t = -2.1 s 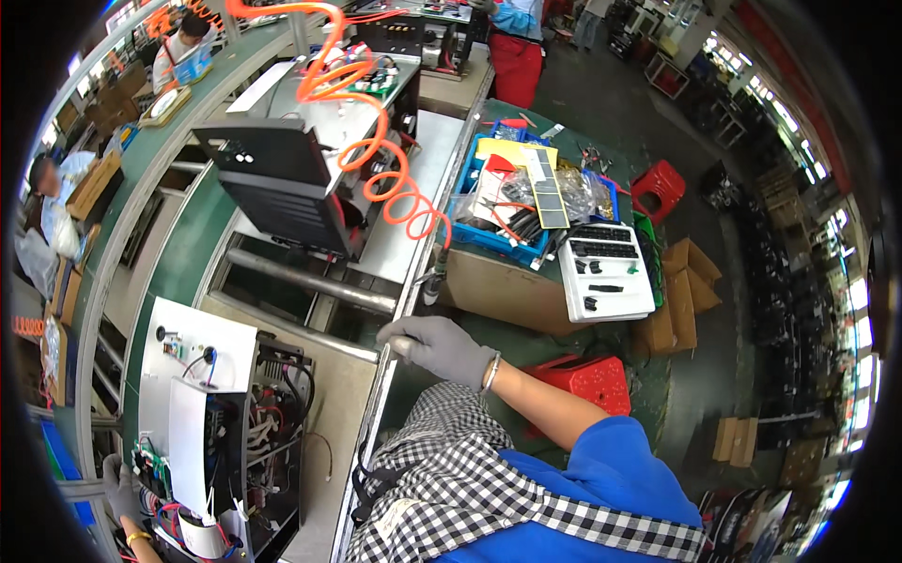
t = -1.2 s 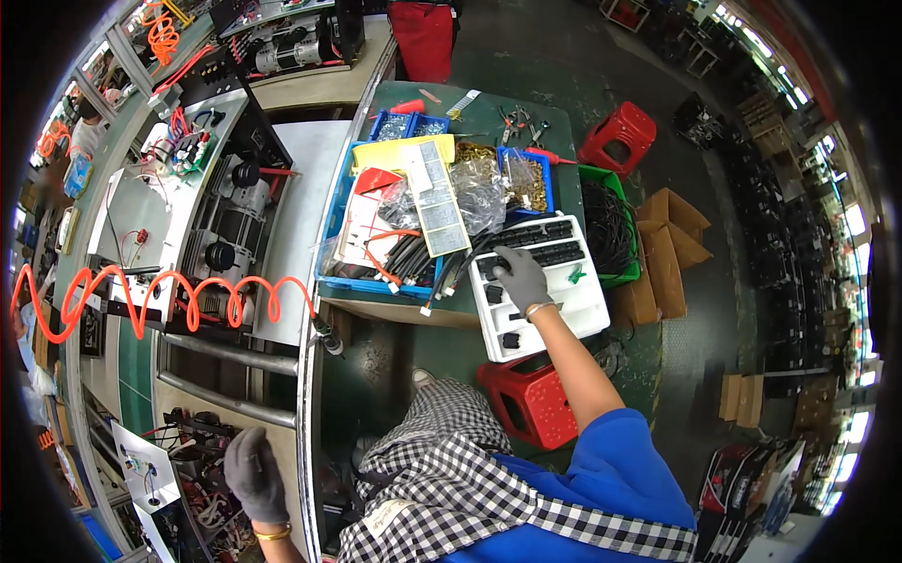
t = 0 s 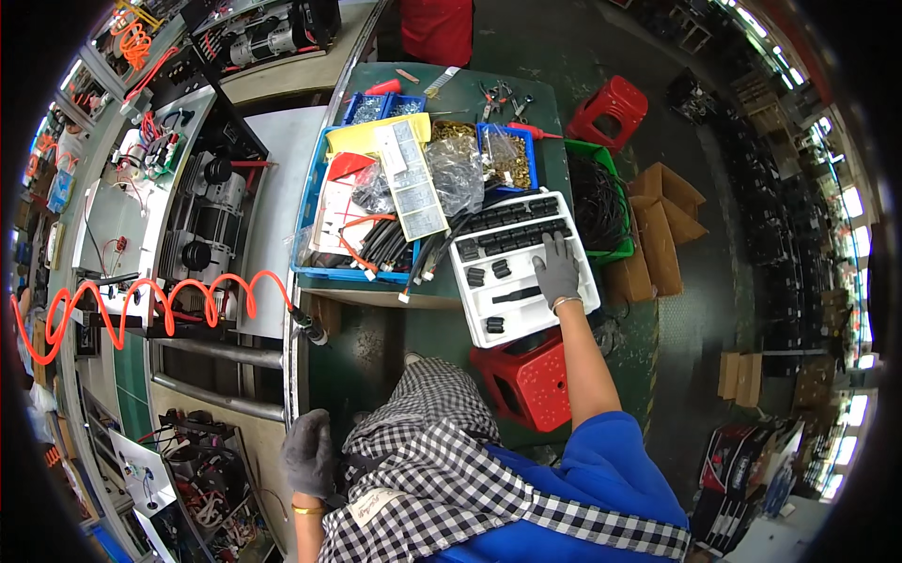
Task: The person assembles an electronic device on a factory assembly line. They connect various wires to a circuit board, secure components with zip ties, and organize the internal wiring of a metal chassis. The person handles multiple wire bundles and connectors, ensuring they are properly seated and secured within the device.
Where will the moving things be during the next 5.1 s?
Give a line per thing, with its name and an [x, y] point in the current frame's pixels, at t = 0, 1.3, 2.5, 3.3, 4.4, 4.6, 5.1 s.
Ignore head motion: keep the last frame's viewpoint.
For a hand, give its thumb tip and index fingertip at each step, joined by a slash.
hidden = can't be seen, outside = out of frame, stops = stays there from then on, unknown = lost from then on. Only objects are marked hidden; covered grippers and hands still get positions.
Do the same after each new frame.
left hand: [325, 430]/[324, 421] [342, 446]/[342, 435] [315, 489]/[308, 475] [308, 549]/[300, 543] outside outside outside
right hand: [536, 261]/[547, 236] [492, 342]/[495, 329] [419, 280]/[417, 265] outside unknown

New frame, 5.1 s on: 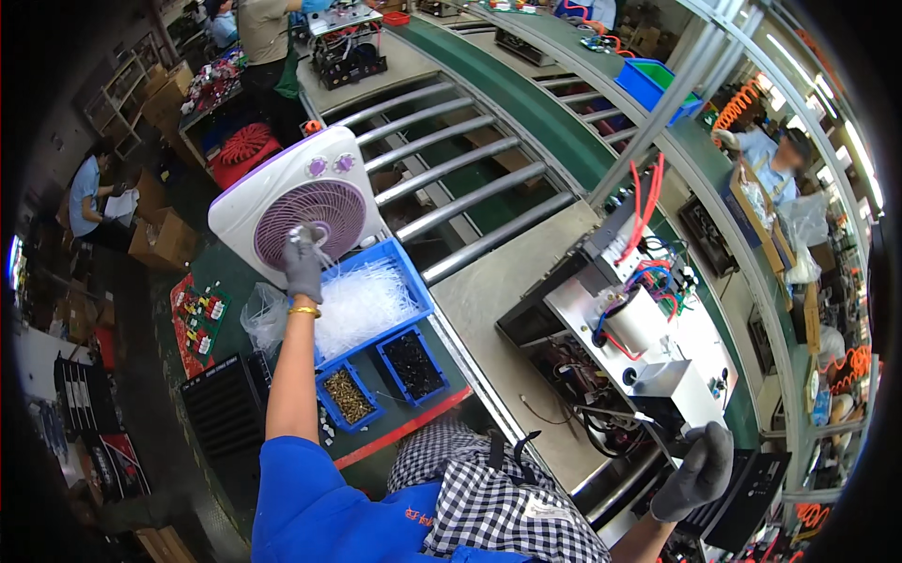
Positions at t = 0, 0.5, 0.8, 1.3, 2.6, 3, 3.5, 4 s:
bunch of white zip ties: [307, 242] [603, 349] [651, 349] [669, 313] hidden hidden [672, 204] [670, 196]
white zip tie: hidden hidden hidden [707, 291] [688, 232] [686, 234] hidden hidden
black wire bundle: hidden [642, 234] [642, 234] [642, 234] [653, 232] [654, 233] [656, 219] [660, 222]
left hand: [306, 232]/[313, 229] [606, 355]/[619, 338] [657, 361]/[665, 353] [684, 320]/[680, 318] [654, 245]/[641, 230] [657, 244]/[646, 230] [663, 219]/[654, 206] [669, 219]/[658, 214]
right hand: [699, 439]/[709, 423] [651, 386]/[664, 343] [679, 362]/[685, 344] [728, 285]/[723, 272] [692, 228]/[685, 228] [689, 240]/[683, 236] [690, 239]/[684, 234] [686, 236]/[676, 226]

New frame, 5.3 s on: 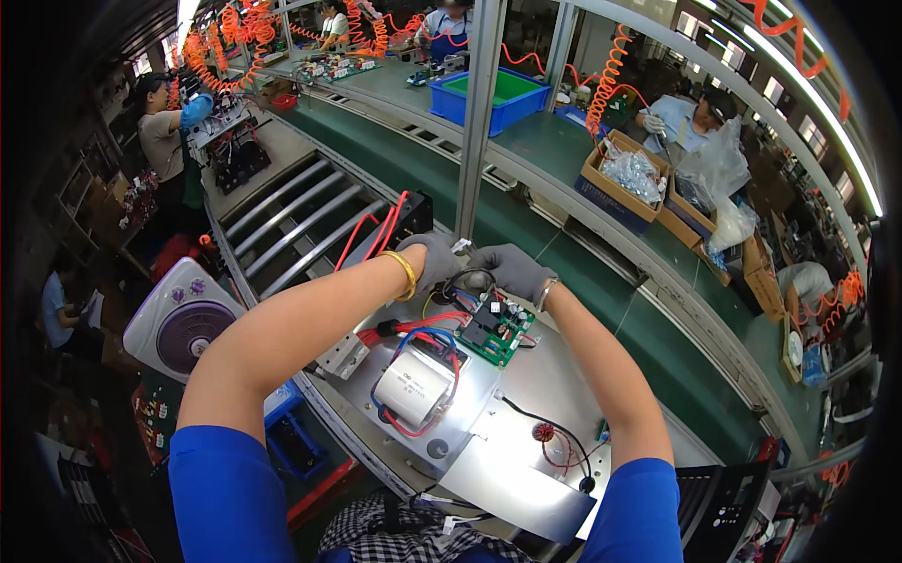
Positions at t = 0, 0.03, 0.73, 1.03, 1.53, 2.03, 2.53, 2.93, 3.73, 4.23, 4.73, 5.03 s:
bunch of white zip ties: [461, 246] [459, 246] [462, 268] [463, 264] [517, 262] [527, 266] [526, 264] [531, 268] [527, 254] [523, 204] [495, 239] [498, 243]
white zip tie: hidden hidden [469, 256] [471, 254] [509, 292] [534, 279] hidden hidden [534, 295] hidden hidden hidden
black wire bundle: [462, 281] [461, 281] [473, 292] [474, 290] [481, 296] [469, 288] [473, 290] [476, 292] [467, 285] [462, 290] [442, 292] [449, 293]
left hand: [453, 279]/[452, 263] [454, 278]/[453, 262] [419, 294]/[430, 291] [452, 289]/[444, 275] [517, 278]/[509, 267] [522, 284]/[510, 265] [524, 279]/[511, 267] [532, 281]/[514, 269] [519, 267]/[508, 255] [524, 216]/[511, 214] [476, 254]/[467, 250] [472, 263]/[468, 258]
right hand: [468, 286]/[466, 276] [469, 286]/[466, 276] [477, 247]/[473, 248] [479, 246]/[476, 246] [516, 301]/[524, 295] [551, 287]/[547, 285] [545, 289]/[541, 289] [547, 288]/[542, 290] [524, 290]/[521, 288] [507, 290]/[512, 287] [445, 284]/[469, 294] [447, 292]/[466, 299]

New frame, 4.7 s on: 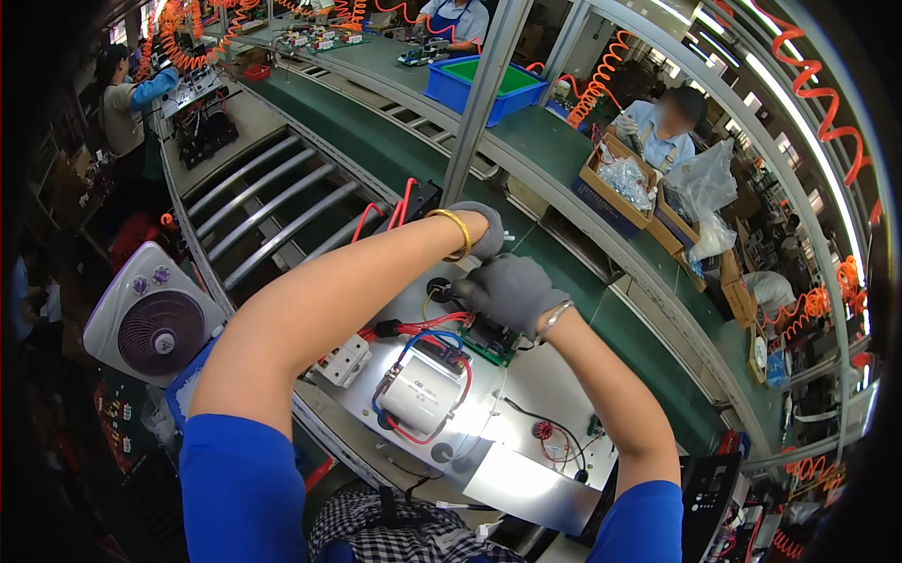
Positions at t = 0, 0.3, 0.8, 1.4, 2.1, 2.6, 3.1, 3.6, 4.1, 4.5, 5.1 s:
bunch of white zip ties: [506, 235] [509, 240] [517, 207] [533, 144] [259, 466] [317, 484] [344, 480] [368, 476] [326, 439] [345, 469] [345, 476]
white zip tie: hidden hidden hidden hidden hidden hidden hidden [387, 486] [438, 260] [399, 285] hidden
left hand: [486, 250]/[473, 245] [482, 260]/[474, 253] [445, 260]/[444, 253] [533, 168]/[525, 175] [294, 472]/[318, 462] [348, 493]/[369, 487] [422, 514]/[438, 512] [387, 491]/[406, 490] [340, 419]/[355, 414] [361, 397]/[370, 398] [360, 403]/[378, 399]
right hand: [464, 285]/[485, 295] [461, 292]/[480, 299] [453, 295]/[465, 298] [440, 293]/[462, 289] [476, 306]/[479, 292] [454, 298]/[462, 285] [435, 516]/[409, 503] [422, 464]/[409, 441] [436, 229]/[447, 231] [395, 291]/[415, 292] [397, 303]/[413, 305]

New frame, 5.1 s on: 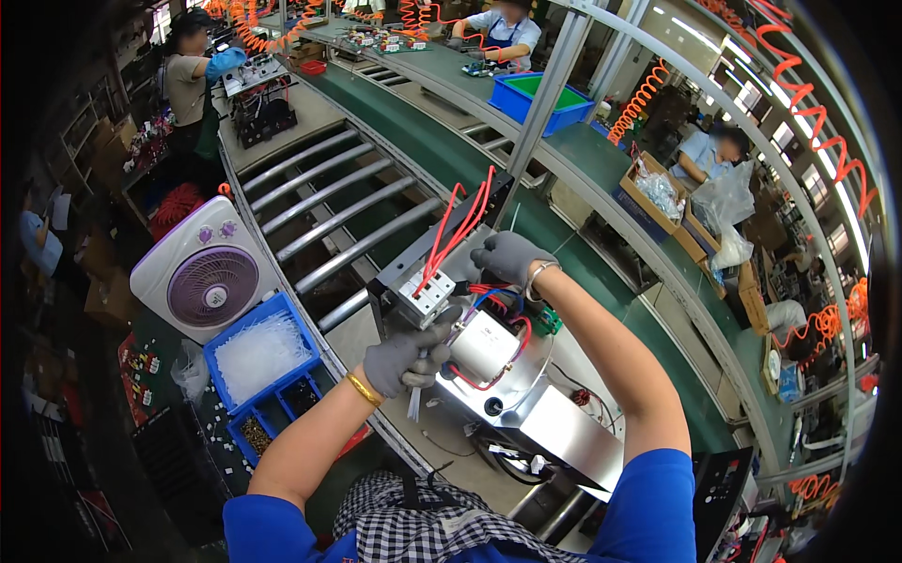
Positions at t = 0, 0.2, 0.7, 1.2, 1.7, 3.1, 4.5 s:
bunch of white zip ties: [414, 398] [413, 399] [409, 402] [424, 405] [442, 347] [506, 278] [467, 352]
left hand: [442, 327]/[456, 327] [440, 326]/[451, 331] [434, 327]/[451, 322] [434, 328]/[454, 320] [456, 347]/[446, 331] [505, 285]/[497, 244] [469, 351]/[465, 321]
right hand: [475, 253]/[484, 261] [484, 233]/[492, 251] [468, 270]/[480, 277] [466, 283]/[468, 286] [475, 281]/[479, 283] [522, 287]/[520, 275] [495, 287]/[494, 282]

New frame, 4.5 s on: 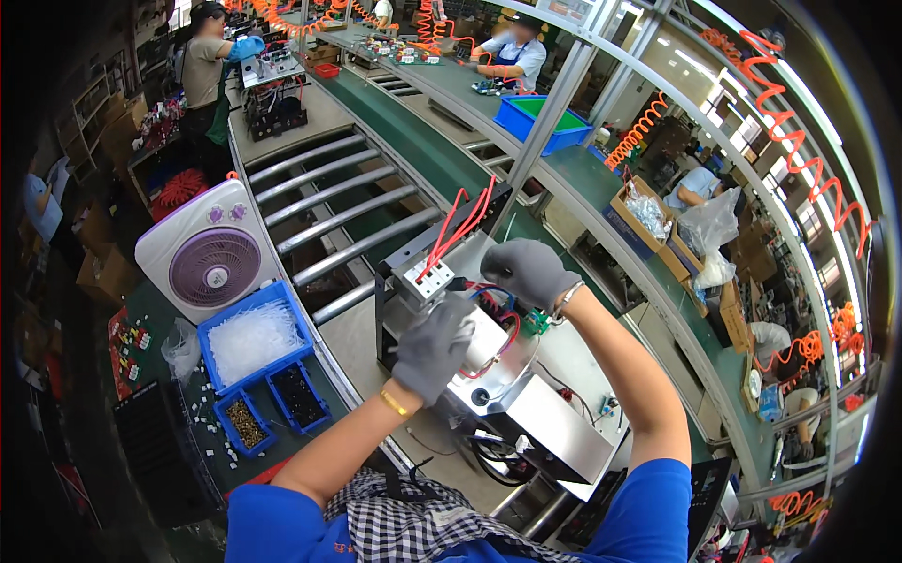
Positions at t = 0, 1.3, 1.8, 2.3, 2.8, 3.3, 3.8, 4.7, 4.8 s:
bunch of white zip ties: [464, 329] [412, 369] [412, 368] [410, 370] [410, 365] stops
left hand: [466, 329]/[464, 300] [428, 314]/[427, 310] [428, 313]/[426, 311] [425, 307]/[421, 318] [426, 314]/[426, 308] [428, 306]/[422, 316] [433, 313]/[432, 308] [433, 310]/[435, 305] [432, 309]/[437, 301]
right hand: [492, 276]/[491, 272] [455, 279]/[457, 277] [454, 286]/[455, 282] [440, 301]/[445, 298] [435, 286]/[441, 281] [439, 267]/[437, 260] [438, 259]/[439, 265] [454, 266]/[451, 254] [452, 264]/[449, 255]

